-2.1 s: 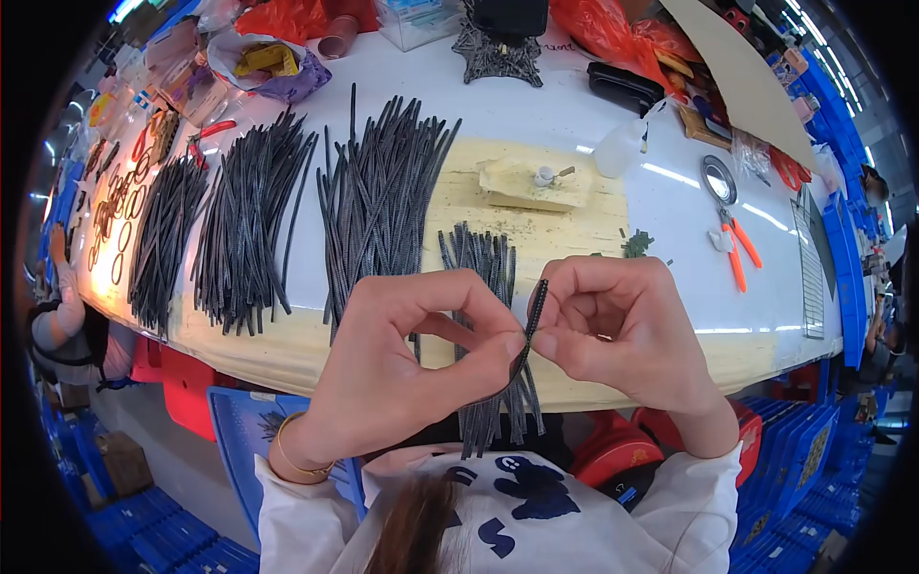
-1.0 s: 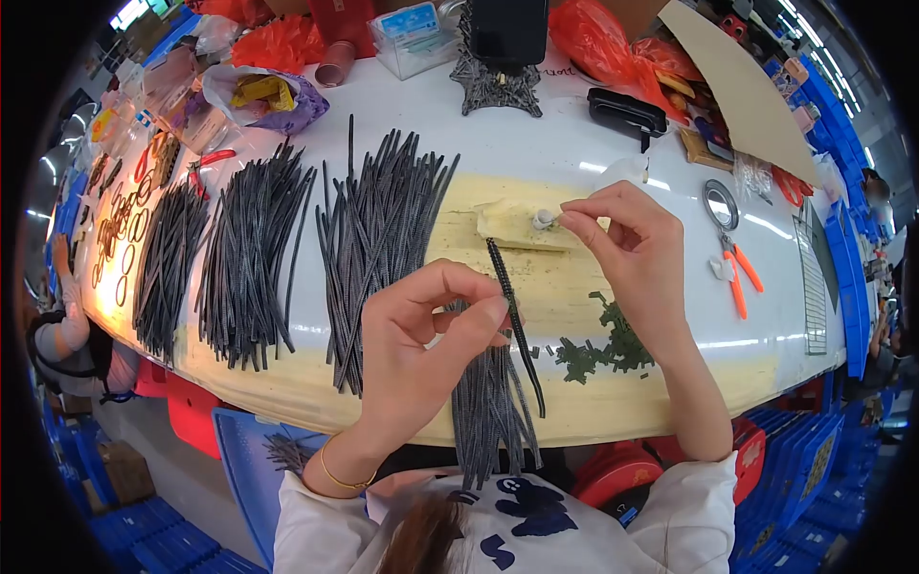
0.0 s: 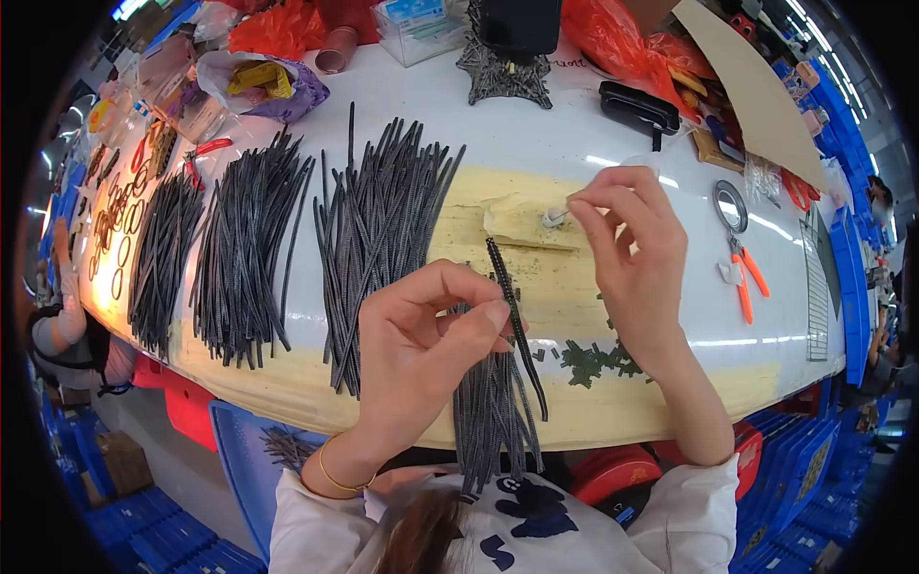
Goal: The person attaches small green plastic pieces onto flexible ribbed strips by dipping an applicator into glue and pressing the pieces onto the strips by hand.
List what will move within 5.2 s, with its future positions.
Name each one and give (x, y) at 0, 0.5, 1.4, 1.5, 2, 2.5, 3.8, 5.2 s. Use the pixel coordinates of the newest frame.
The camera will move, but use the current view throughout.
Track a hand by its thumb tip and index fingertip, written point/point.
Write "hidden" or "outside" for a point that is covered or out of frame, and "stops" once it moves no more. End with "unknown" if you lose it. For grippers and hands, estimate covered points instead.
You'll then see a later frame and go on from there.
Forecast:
thin glue applicator stick: (563, 212) (565, 294) (570, 220) stops
black ribbed strip: (515, 321) (511, 315) (535, 328) (537, 330) (546, 347) (570, 366) hidden hidden
small green plastic piece: (513, 306) (510, 304) (532, 310) (533, 307) hidden hidden hidden hidden
left hand: (498, 318)/(504, 307) (495, 310)/(502, 296) (513, 327)/(518, 312) (515, 331)/(522, 312) (521, 343)/(533, 323) (534, 342)/(551, 329) (389, 242)/(376, 241) (455, 384)/(466, 361)
right hand: (602, 207)/(598, 193) (628, 268)/(593, 263) (553, 329)/(548, 310) (554, 329)/(549, 311) (558, 343)/(561, 327) (580, 347)/(590, 344) (638, 283)/(618, 248) (574, 381)/(573, 377)

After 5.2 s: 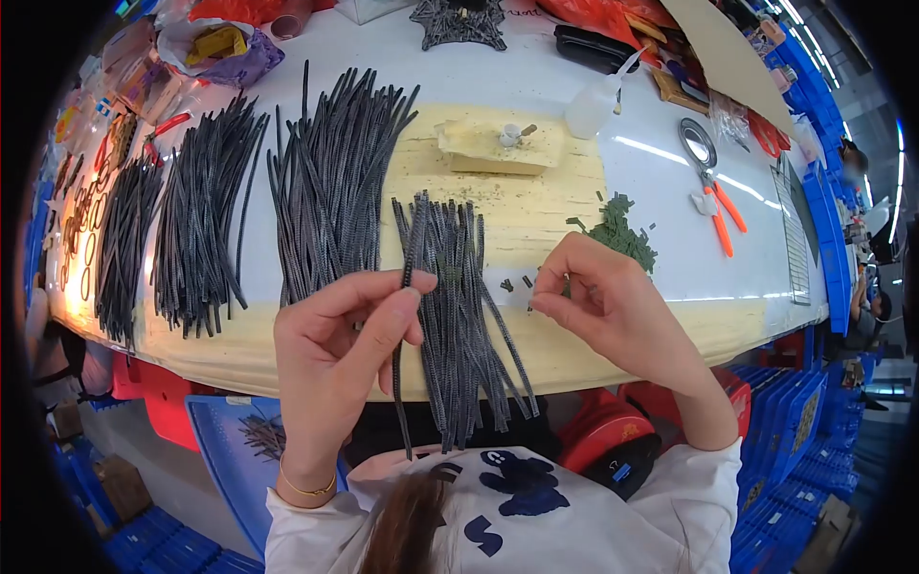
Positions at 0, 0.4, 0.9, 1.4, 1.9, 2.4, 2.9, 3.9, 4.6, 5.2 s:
thin glue applicator stick: (527, 131) (527, 131) (527, 131) (527, 131) (527, 131) (519, 127) (516, 171) (515, 176) (525, 129) (525, 129)
black ribbed strip: (402, 309) (503, 314) (501, 315) (489, 313) (491, 324) (483, 255) (473, 235) (472, 231) (486, 245) hidden
small green plastic piece: (530, 309) (522, 308) (508, 313) (493, 316) (492, 319) (479, 229) (468, 212) (465, 207) (480, 216) hidden
left hand: (413, 302)/(424, 278) (498, 344)/(512, 317) (496, 347)/(507, 320) (478, 339)/(490, 322) (462, 344)/(472, 336) (467, 239)/(477, 232) (454, 232)/(460, 221) (447, 216)/(456, 208) (461, 243)/(469, 226) (424, 316)/(430, 300)
right hand: (551, 307)/(550, 301) (529, 320)/(533, 310) (520, 314)/(525, 303) (504, 314)/(511, 299) (513, 337)/(509, 314) (530, 129)/(535, 125) (554, 136)/(541, 131) (550, 151)/(537, 148) (505, 232)/(497, 216) (519, 274)/(516, 266)

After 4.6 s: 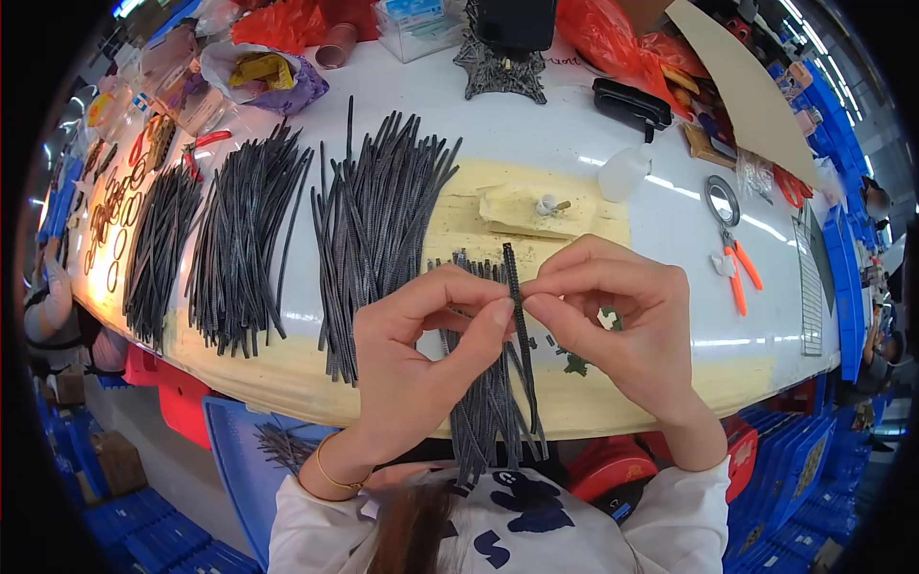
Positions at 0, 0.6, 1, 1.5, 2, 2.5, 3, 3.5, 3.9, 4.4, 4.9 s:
left hand: (499, 319)/(507, 306) (462, 380)/(468, 366) (531, 385)/(538, 368) (554, 426)/(553, 418) (532, 425)/(525, 421) (519, 444)/(519, 445) (532, 452)/(529, 448) (522, 453)/(515, 459) (519, 448)/(524, 445) (513, 456)/(522, 457) (527, 456)/(525, 460)
right hand: (538, 314)/(533, 303) (546, 355)/(544, 347) (566, 365)/(554, 362) (539, 405)/(544, 407) (528, 410)/(538, 421) (527, 431)/(537, 441) (526, 434)/(540, 446) (528, 447)/(540, 463) stops

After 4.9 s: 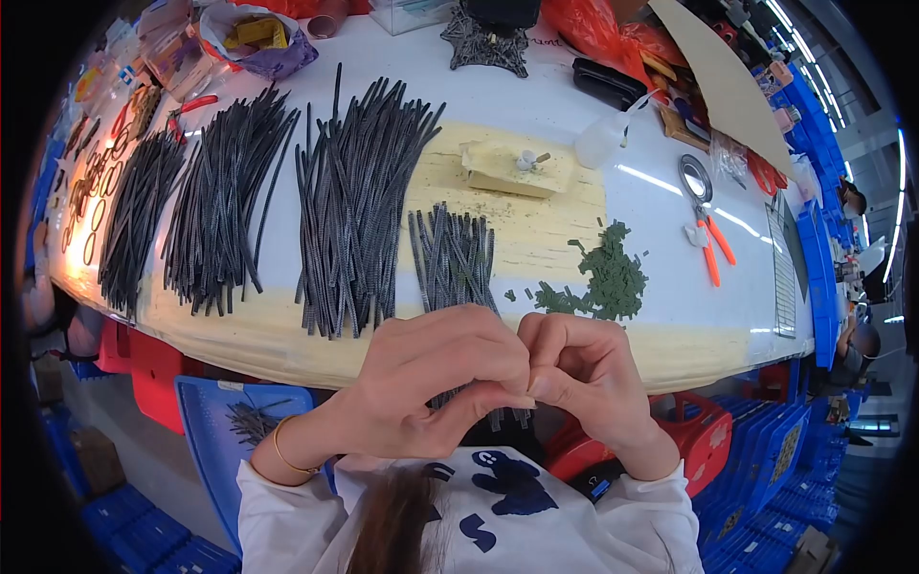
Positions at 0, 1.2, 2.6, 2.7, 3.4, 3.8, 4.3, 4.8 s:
black ribbed strip: hidden hidden hidden hidden (590, 215) (499, 227) (476, 229) (485, 239)
black ribbed strip: hidden hidden hidden hidden (286, 181) (495, 212) (404, 191) (430, 153)
black ribbed strip: hidden hidden hidden hidden hidden (431, 232) (396, 248) (420, 241)
small green plastic piece: hidden hidden hidden hidden (523, 268) (516, 281) (511, 290) (508, 255)
left hand: (515, 392)/(515, 390) (527, 489)/(531, 484) (330, 215)/(328, 229) (355, 242)/(353, 252) (308, 205)/(335, 196) (478, 248)/(486, 232) (465, 248)/(467, 233) (474, 263)/(476, 245)
right hand: (513, 386)/(528, 394) (614, 377)/(644, 315) (505, 325)/(486, 297) (497, 273)/(472, 269) (564, 214)/(544, 223) (490, 279)/(485, 283) (530, 294)/(526, 290) (519, 270)/(522, 258)

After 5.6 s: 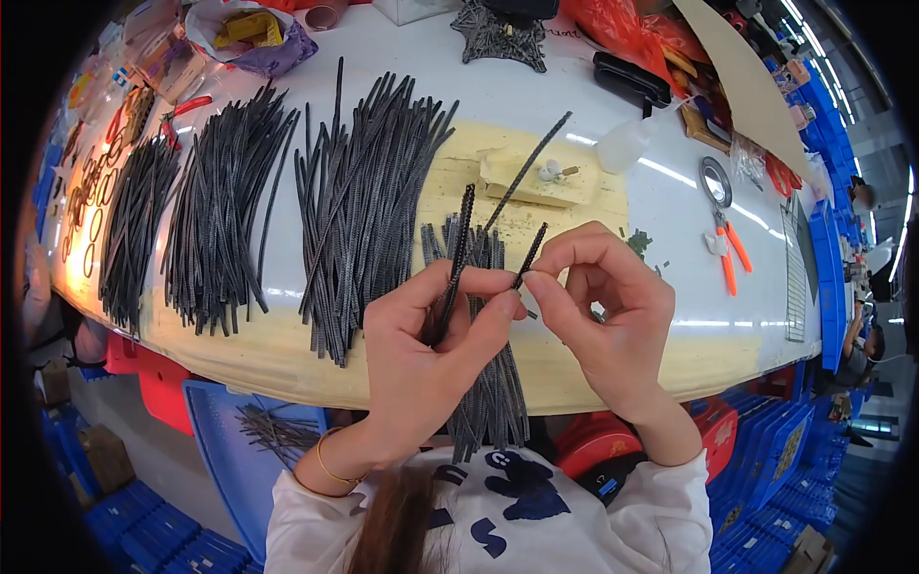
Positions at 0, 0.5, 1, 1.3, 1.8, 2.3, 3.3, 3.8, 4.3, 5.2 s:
thin glue applicator stick: (569, 171) (569, 171) (569, 171) (569, 171) (563, 167) (566, 210) (567, 222) (564, 170) (576, 168) (576, 168)
black ribbed strip: (520, 277) (523, 274) (535, 305) (533, 321) (522, 283) (514, 271) (509, 262) (512, 272) (493, 301) hidden
black ribbed strip: (495, 212) (533, 269) (544, 278) (549, 296) (488, 173) (505, 197) (504, 192) (507, 194) (511, 286) (531, 336)
black ribbed strip: (455, 273) (455, 282) (460, 281) (470, 277) (442, 231) (441, 223) (436, 217) (433, 219) (401, 298) (364, 316)
small green plastic piece: (521, 278) (518, 287) (536, 310) (541, 308) (519, 257) (509, 240) (505, 235) (507, 242) hidden hidden
left hand: (507, 309)/(510, 295) (500, 315)/(501, 303) (513, 325)/(512, 309) (508, 328)/(510, 305) (501, 259)/(506, 249) (497, 255)/(494, 247) (487, 246)/(491, 235) (488, 258)/(491, 242) (475, 320)/(475, 298) (376, 248)/(424, 245)
right hand: (533, 285)/(542, 273) (527, 296)/(536, 282) (544, 322)/(547, 299) (549, 328)/(552, 309) (579, 180)/(584, 173) (606, 195)/(581, 187) (597, 212)/(577, 200) (575, 192)/(565, 190) (515, 307)/(511, 293) (594, 269)/(566, 283)

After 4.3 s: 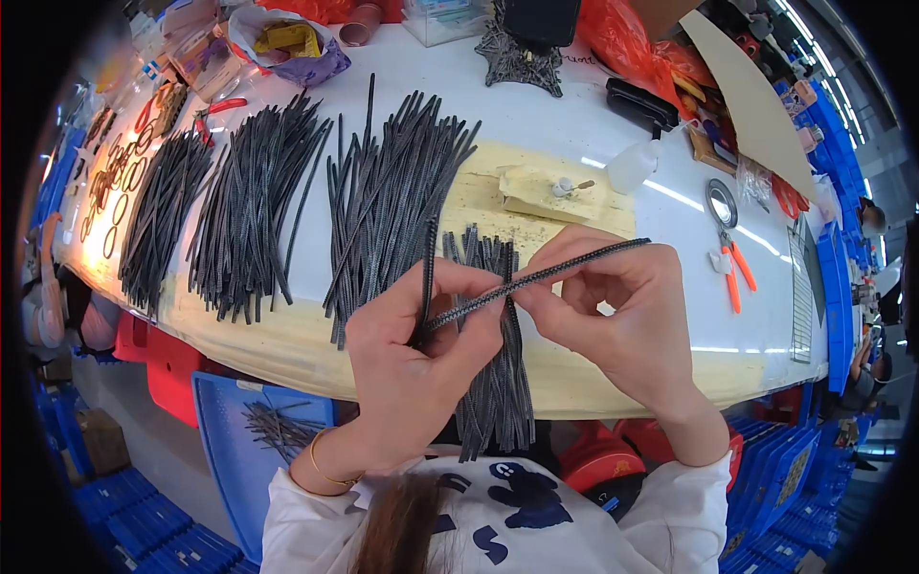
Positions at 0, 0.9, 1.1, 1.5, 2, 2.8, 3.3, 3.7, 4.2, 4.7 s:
black ribbed strip: (524, 281) (541, 320) (531, 320) (516, 268) (519, 271) (533, 283) (532, 271) (546, 307) (530, 285) (530, 285)
black ribbed strip: (427, 287) (391, 302) (441, 282) (446, 282) (458, 284) (475, 286) (463, 289) (466, 304) (464, 298) (467, 292)
small green plastic piece: hidden hidden hidden (549, 320) (534, 332) (533, 298) (566, 271) (581, 273) (536, 283) (533, 284)
left hand: (491, 310)/(492, 291) (407, 242)/(448, 244) (469, 257)/(492, 256) (500, 285)/(510, 275) (510, 289)/(514, 272) (523, 300)/(528, 291) (521, 290)/(525, 275) (527, 317)/(534, 304) (521, 304)/(522, 291) (520, 307)/(522, 294)
right hand: (528, 301)/(525, 288) (596, 263)/(572, 275) (535, 304)/(527, 313) (552, 299)/(555, 293) (557, 335)/(557, 325) (552, 299)/(555, 289) (556, 290)/(565, 276) (577, 294)/(588, 276) (554, 299)/(560, 292) (551, 292)/(557, 285)

